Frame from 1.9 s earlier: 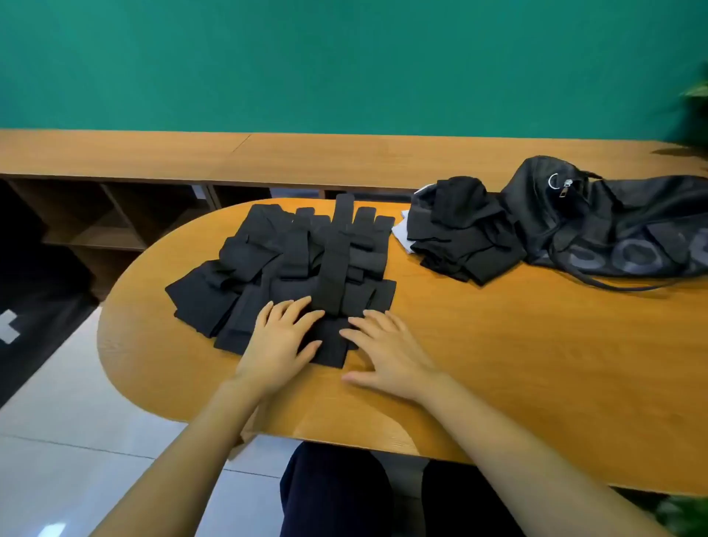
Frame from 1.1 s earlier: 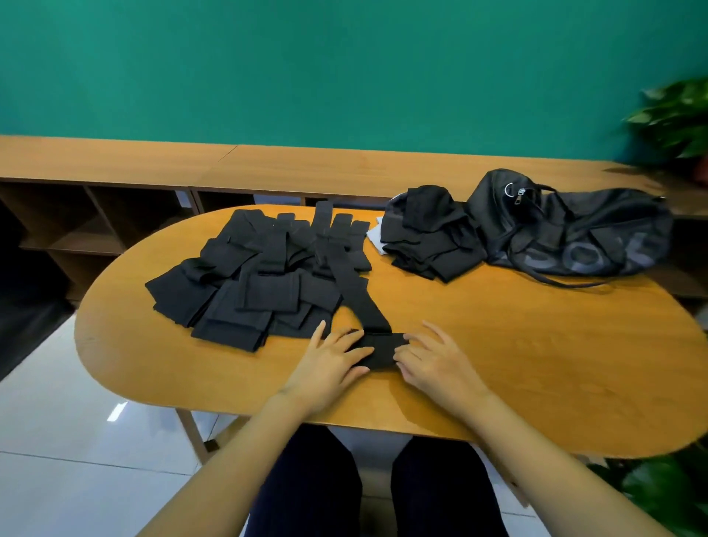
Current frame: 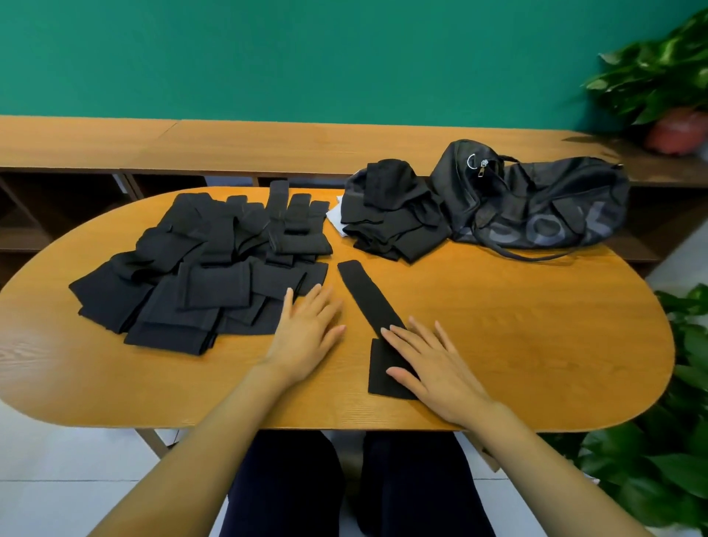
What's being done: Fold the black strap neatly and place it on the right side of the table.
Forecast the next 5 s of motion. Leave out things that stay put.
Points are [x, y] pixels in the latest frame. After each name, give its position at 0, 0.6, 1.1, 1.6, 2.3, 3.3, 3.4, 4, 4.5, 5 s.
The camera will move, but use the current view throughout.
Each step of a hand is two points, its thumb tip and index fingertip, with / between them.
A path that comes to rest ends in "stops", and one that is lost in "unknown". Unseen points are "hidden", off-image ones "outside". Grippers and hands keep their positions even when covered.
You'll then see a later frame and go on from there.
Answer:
black wrist wrap strap: [389, 361] [385, 368] [379, 364] [379, 365] [373, 353] [371, 358] [371, 356] [370, 349] [370, 356] [372, 341]
left hand: [344, 322]/[343, 294] [365, 398]/[368, 377] [379, 394]/[368, 364] [364, 374]/[357, 357] [351, 360]/[333, 319] [365, 371]/[362, 363] [365, 366]/[362, 362] [366, 373]/[362, 349] [361, 364]/[359, 346] [349, 345]/[342, 307]
right hand: [389, 364]/[383, 325] [396, 395]/[389, 372] [399, 376]/[393, 370] [399, 374]/[398, 365] [396, 369]/[411, 330] [382, 395]/[376, 357] [377, 389]/[376, 359] [383, 361]/[377, 355] [384, 362]/[381, 349] [388, 348]/[396, 311]

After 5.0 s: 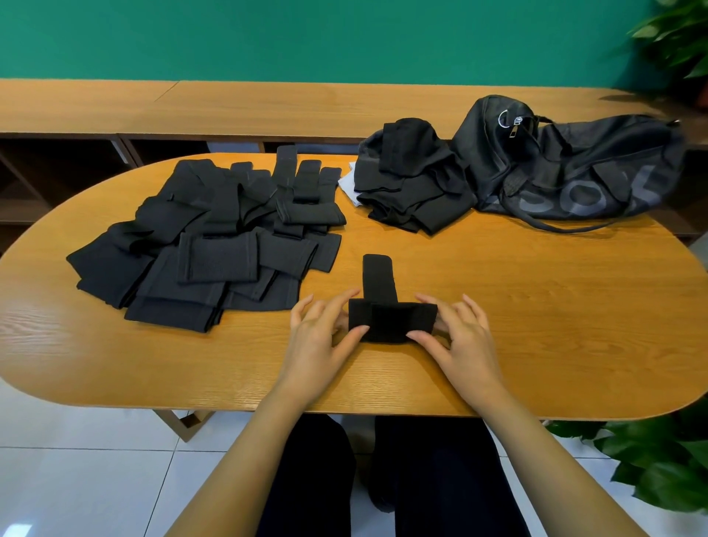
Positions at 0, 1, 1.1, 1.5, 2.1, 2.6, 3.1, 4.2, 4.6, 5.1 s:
black wrist wrap strap: [391, 319] [386, 326] [385, 324] [385, 334] [388, 331] [388, 319] [395, 307] [540, 239] stops
left hand: [365, 323]/[358, 282] [387, 352]/[380, 312] [384, 343]/[379, 316] [387, 354]/[380, 331] [379, 339]/[374, 309] [364, 327]/[344, 273] [375, 326]/[382, 303] [380, 289]/[372, 269] [299, 279]/[289, 265] [281, 280]/[275, 270]
right hand: [409, 327]/[418, 287] [402, 333]/[393, 297] [394, 348]/[387, 305] [401, 340]/[389, 328] [406, 337]/[397, 314] [413, 326]/[434, 274] [403, 327]/[401, 301] [484, 259]/[491, 233] [342, 291]/[340, 261] [316, 238]/[316, 225]

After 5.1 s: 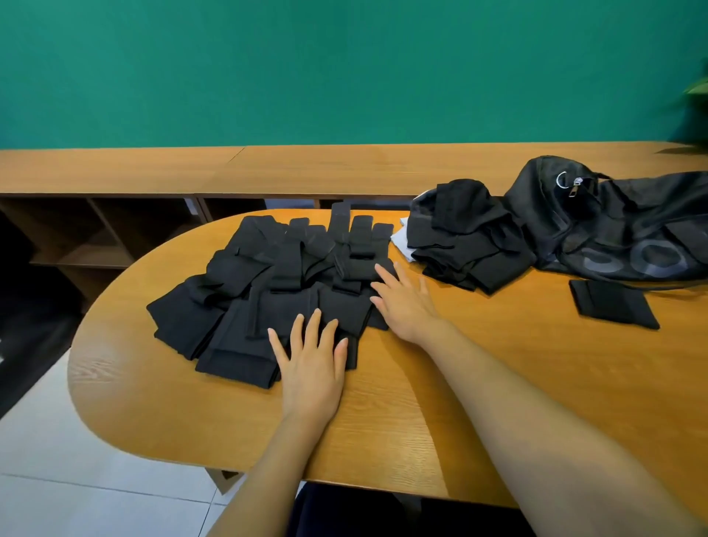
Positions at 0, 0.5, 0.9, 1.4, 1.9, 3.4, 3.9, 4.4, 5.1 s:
black wrist wrap strap: [365, 269] [374, 299] [416, 359] [441, 386] [414, 347] [488, 409] [469, 427] [463, 418] [461, 414]
left hand: [341, 339]/[333, 326] [339, 339]/[331, 326] [342, 341]/[332, 322] [343, 342]/[332, 323] [374, 279]/[377, 249] [419, 320]/[419, 295] [470, 457]/[453, 395] [455, 449]/[447, 415] [458, 439]/[449, 420]
right hand: [373, 295]/[372, 281] [386, 331]/[384, 312] [425, 392]/[425, 393] [457, 392]/[447, 382] [414, 322]/[413, 294] [485, 389]/[475, 349] [476, 437]/[468, 383] [479, 462]/[465, 415] [481, 427]/[474, 414]

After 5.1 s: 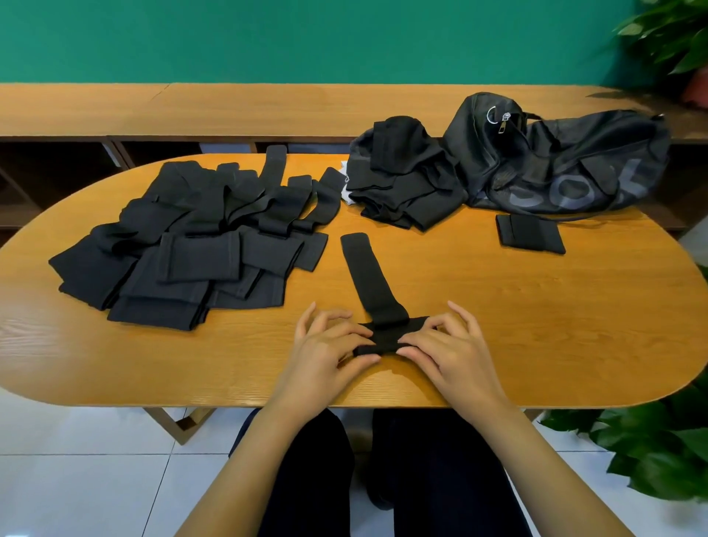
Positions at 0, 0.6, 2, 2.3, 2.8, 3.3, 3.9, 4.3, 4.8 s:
left hand: [380, 355]/[376, 342] [375, 352]/[367, 332] [375, 348]/[372, 328] [378, 355]/[373, 334] [373, 347]/[369, 343] [363, 341]/[367, 329] [354, 330]/[340, 283] [358, 332]/[346, 292] [385, 369]/[384, 328]
right hand: [402, 343]/[400, 335] [402, 344]/[404, 314] [389, 364]/[382, 325] [394, 355]/[384, 334] [394, 357]/[388, 336] [403, 347]/[399, 325] [415, 333]/[431, 283] [412, 330]/[428, 287] [410, 326]/[411, 284]

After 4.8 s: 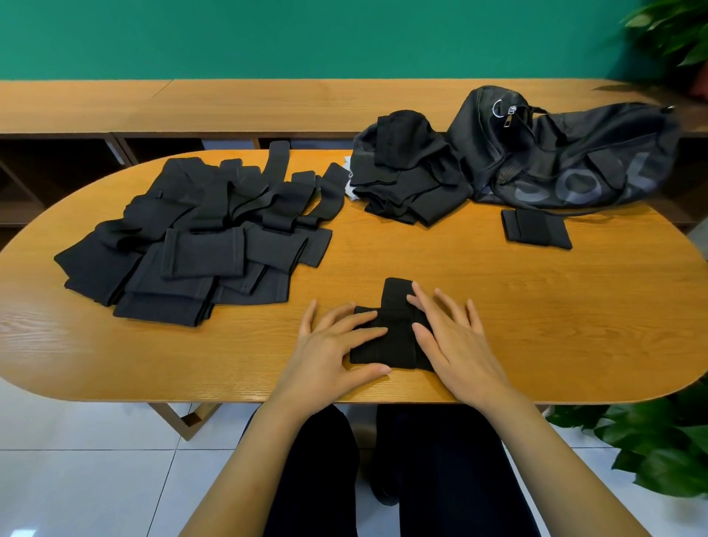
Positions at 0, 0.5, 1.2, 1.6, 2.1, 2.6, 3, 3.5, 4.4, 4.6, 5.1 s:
black wrist wrap strap: [396, 335] [389, 325] [390, 337] [392, 315] [393, 315] [435, 250] [541, 220] [538, 224] [540, 222] [549, 226] [560, 225]
left hand: [391, 365]/[389, 323] [380, 345]/[380, 318] [377, 344]/[376, 333] [360, 326]/[341, 279] [377, 340]/[374, 305] [385, 285]/[372, 256] [372, 273]/[358, 251] [366, 273]/[356, 254] [359, 274]/[355, 266] [362, 273]/[356, 267] [349, 267]/[351, 256]
right hand: [416, 321]/[416, 279] [393, 358]/[388, 313] [400, 349]/[394, 324] [416, 328]/[426, 282] [417, 320]/[422, 293] [437, 287]/[445, 265] [523, 244]/[544, 228] [510, 244]/[517, 226] [513, 230]/[559, 197] [508, 232]/[533, 210] [422, 248]/[432, 218]

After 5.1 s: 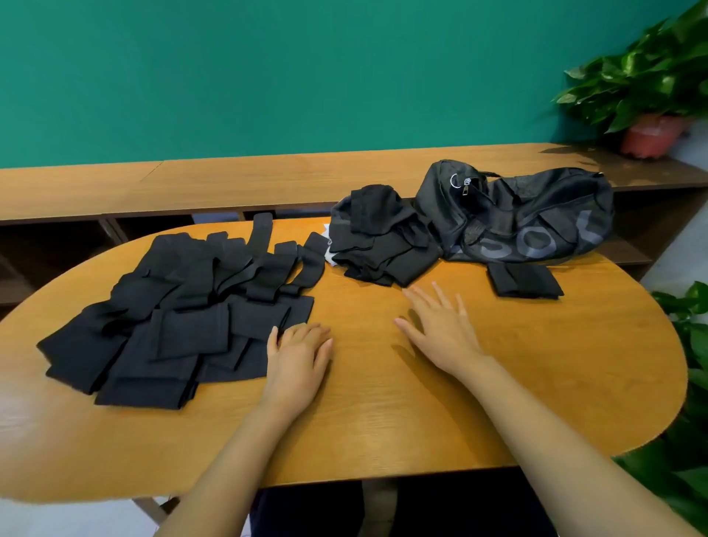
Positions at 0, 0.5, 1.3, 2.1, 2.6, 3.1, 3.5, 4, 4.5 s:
black wrist wrap strap: [297, 310] [297, 310] [338, 363] [339, 373] [335, 399] [338, 413] [338, 412] [337, 411] [333, 386]
left hand: [328, 337]/[330, 325] [277, 321]/[273, 299] [289, 337]/[287, 313] [312, 296]/[309, 285] [310, 305]/[302, 286] [309, 310]/[301, 289] [309, 311]/[300, 291] [310, 310]/[301, 289] [318, 291]/[309, 269]
right hand: [395, 315]/[403, 284] [283, 343]/[284, 313] [349, 379]/[345, 361] [338, 299]/[334, 276] [333, 275]/[327, 259] [315, 277]/[305, 271] [332, 234]/[330, 240] [323, 282]/[327, 263] [342, 296]/[339, 273]

